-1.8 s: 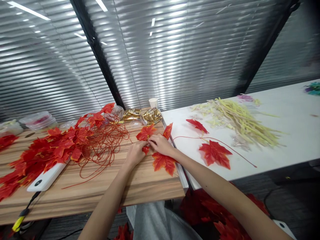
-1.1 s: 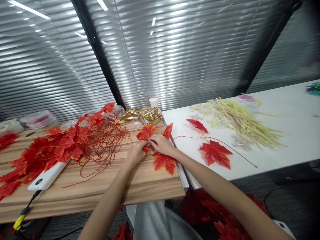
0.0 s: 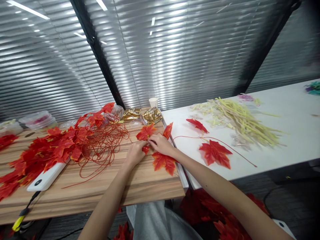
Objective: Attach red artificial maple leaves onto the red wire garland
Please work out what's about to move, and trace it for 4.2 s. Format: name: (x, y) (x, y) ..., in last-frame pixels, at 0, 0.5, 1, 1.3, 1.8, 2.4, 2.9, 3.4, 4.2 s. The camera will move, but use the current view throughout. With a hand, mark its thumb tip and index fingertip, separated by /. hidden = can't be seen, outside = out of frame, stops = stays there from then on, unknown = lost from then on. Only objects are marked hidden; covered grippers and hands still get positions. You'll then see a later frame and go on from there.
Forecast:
red wire garland with leaves: (176, 137) (176, 137) (176, 138) (176, 138) (176, 138) (176, 138) (183, 134) (190, 133) (187, 133)
red maple leaf sprig: (146, 136) (146, 135) (146, 135) (145, 136) (144, 138) (146, 141) (162, 112) (183, 113) (173, 126)
left hand: (144, 148)/(150, 144) (144, 146)/(150, 142) (147, 142)/(150, 139) (147, 140)/(148, 138) (147, 140)/(148, 139) (134, 135)/(140, 133) (146, 140)/(147, 141) (144, 142)/(145, 141) (144, 140)/(145, 139)
right hand: (150, 142)/(149, 144) (150, 140)/(148, 142) (150, 138)/(147, 138) (151, 138)/(146, 136) (150, 138)/(146, 133) (154, 132)/(151, 132) (168, 121)/(167, 121) (178, 118)/(176, 120) (154, 132)/(154, 137)

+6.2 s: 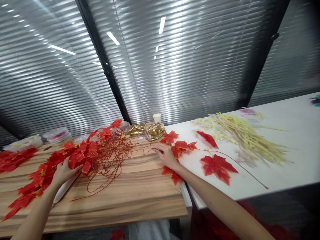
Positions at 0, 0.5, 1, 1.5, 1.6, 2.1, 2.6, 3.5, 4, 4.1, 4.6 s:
red maple leaf sprig: (75, 160) (75, 150) (76, 131) (147, 156) (147, 155) (146, 154) (147, 155) (148, 154) (149, 155) stops

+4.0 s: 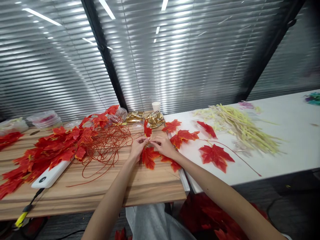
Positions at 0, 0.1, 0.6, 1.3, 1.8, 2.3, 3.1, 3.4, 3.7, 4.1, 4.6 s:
red maple leaf sprig: (147, 143) (148, 143) (149, 144) (149, 143) (150, 144) (149, 143) (150, 139) (157, 138) (157, 140) (159, 137) (173, 133)
left hand: (150, 139)/(150, 140) (150, 139)/(149, 139) (151, 140)/(150, 140) (149, 138)/(149, 138) (151, 139)/(150, 139) (150, 139)/(149, 138) (152, 139)/(149, 135) (149, 138)/(149, 137) (150, 140)/(151, 139) (148, 140)/(150, 139) (136, 135)/(137, 131)
right hand: (152, 143)/(149, 143) (152, 143)/(148, 143) (153, 143)/(150, 143) (152, 142)/(149, 142) (153, 142)/(149, 142) (152, 142)/(149, 141) (156, 138)/(152, 138) (160, 135)/(157, 134) (156, 135)/(153, 133) (156, 140)/(150, 140) (169, 128)/(166, 128)

